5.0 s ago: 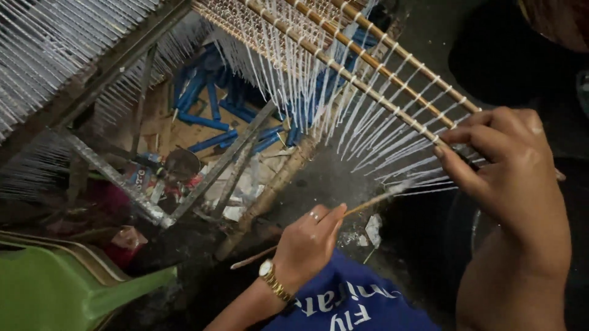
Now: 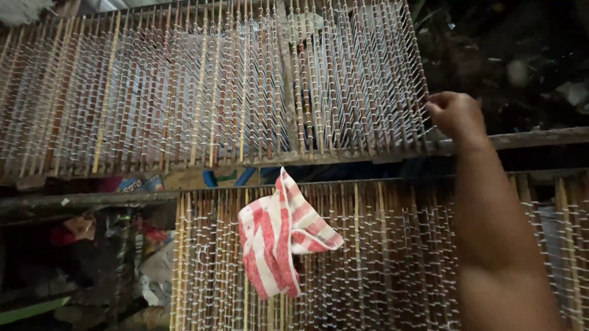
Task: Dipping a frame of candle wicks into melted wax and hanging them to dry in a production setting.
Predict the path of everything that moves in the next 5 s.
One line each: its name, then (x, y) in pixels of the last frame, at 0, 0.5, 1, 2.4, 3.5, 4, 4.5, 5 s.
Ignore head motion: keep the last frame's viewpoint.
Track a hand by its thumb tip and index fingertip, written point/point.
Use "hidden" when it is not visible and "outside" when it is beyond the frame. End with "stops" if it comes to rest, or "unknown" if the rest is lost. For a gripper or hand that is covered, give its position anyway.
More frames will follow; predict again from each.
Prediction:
bunch of three wooden rods with wicks: (412, 78) (397, 99) hidden hidden hidden hidden hidden hidden
red and white striped cloth: (281, 237) (283, 233) (353, 150) (437, 278) stops
right hand: (426, 108)/(428, 103) (303, 261)/(296, 251) outside/(252, 325) outside outside outside outside outside

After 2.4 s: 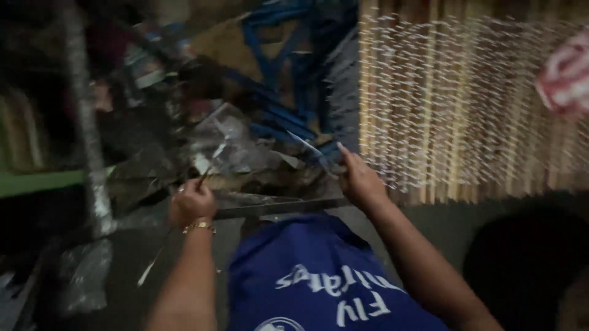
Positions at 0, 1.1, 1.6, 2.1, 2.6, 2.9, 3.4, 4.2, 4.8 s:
wax-coated wooden stick: (189, 198) (194, 194) (214, 174) (219, 173) (223, 171) (206, 186) (201, 191) stops
loose white wick string: (311, 147) (361, 175) (363, 173) (361, 178) (357, 179) (358, 177) (350, 176) (359, 174) (355, 180)
right hand: (343, 175)/(339, 151) (369, 181)/(372, 180) (354, 188)/(365, 184) (350, 195)/(359, 189) (364, 192)/(365, 187) (363, 192)/(367, 189) (357, 195)/(362, 185) (362, 177)/(365, 180) (360, 196)/(367, 183)

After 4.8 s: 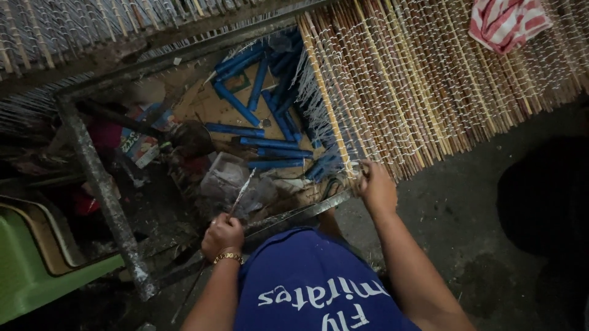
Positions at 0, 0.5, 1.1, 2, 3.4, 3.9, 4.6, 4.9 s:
wax-coated wooden stick: (223, 232) (223, 232) (222, 231) (222, 231) (222, 231) (222, 231) (229, 219) (234, 220)
bunch of three wooden rods with wicks: (333, 99) (333, 99) (333, 99) (333, 99) (337, 100) (334, 97) (342, 97) (350, 99)
left hand: (230, 222)/(230, 221) (231, 221)/(230, 220) (230, 221)/(230, 220) (231, 221)/(229, 220) (231, 220)/(230, 220) (231, 219)/(231, 219) (233, 217)/(234, 214) (240, 217)/(242, 216)
right hand: (363, 178)/(364, 165) (349, 173)/(354, 171) (366, 166)/(368, 160) (356, 168)/(355, 153) (365, 165)/(351, 160) (342, 163)/(344, 162) (352, 152)/(355, 153) (375, 164)/(379, 160)

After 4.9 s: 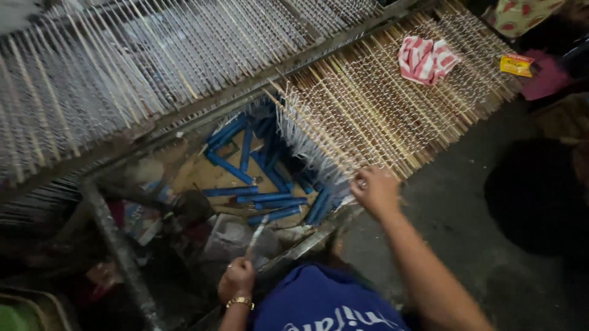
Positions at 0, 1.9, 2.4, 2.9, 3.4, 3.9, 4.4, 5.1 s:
wax-coated wooden stick: (242, 267) hidden outside outside outside outside outside outside
bunch of three wooden rods with wicks: (322, 138) outside outside outside outside outside outside outside
left hand: (247, 262)/(248, 262) outside outside outside outside outside outside outside
right hand: (354, 183)/(357, 180) outside outside outside outside outside outside outside

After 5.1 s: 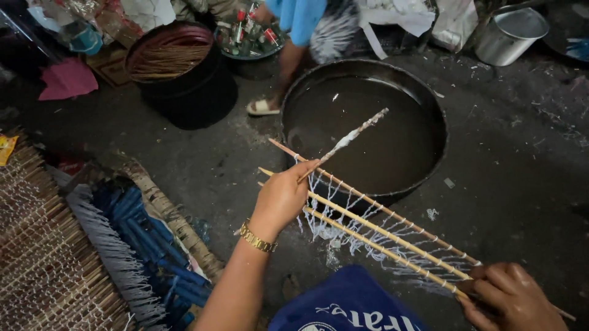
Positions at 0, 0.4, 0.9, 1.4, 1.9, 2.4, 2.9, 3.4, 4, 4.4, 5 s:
wax-coated wooden stick: (311, 170) (308, 168) (381, 218) (358, 290) (384, 240) (389, 276) (379, 271) (452, 220) (462, 242) (411, 192) (338, 158)
bunch of three wooden rods with wicks: (387, 234) (388, 234) (385, 234) (385, 205) (387, 164) (413, 124) (408, 114) (390, 139) (388, 139) (386, 142) (399, 142)
left hand: (298, 181)/(319, 162) (298, 179)/(309, 156) (353, 223)/(377, 197) (368, 254)/(385, 252) (386, 223)/(399, 208) (406, 268)/(436, 256) (377, 261)/(386, 256) (398, 224)/(444, 191) (416, 241)/(462, 207) (380, 202)/(403, 167) (331, 168)/(350, 138)
right hand: (461, 302)/(457, 290) (461, 300)/(460, 289) (458, 307)/(454, 293) (462, 286)/(466, 281) (497, 258)/(504, 250) (507, 215)/(514, 208) (507, 206)/(511, 199) (479, 225)/(482, 213) (468, 217)/(477, 208) (467, 220)/(474, 213) (481, 214)/(486, 210)

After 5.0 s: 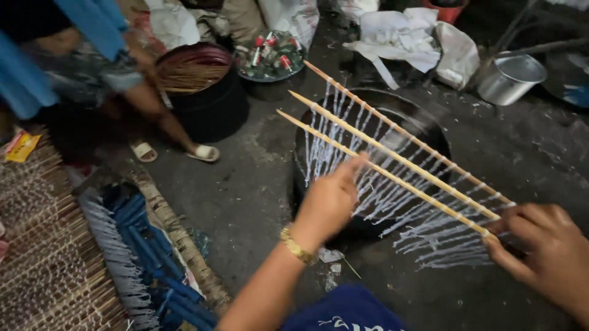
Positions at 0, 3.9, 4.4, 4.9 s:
wax-coated wooden stick: (354, 175) hidden (273, 303) (280, 324)
bunch of three wooden rods with wicks: (410, 165) (379, 121) (357, 163) (365, 144)
right hand: (487, 239)/(492, 235) (424, 155)/(427, 154) (387, 200)/(391, 195) (403, 174)/(405, 170)

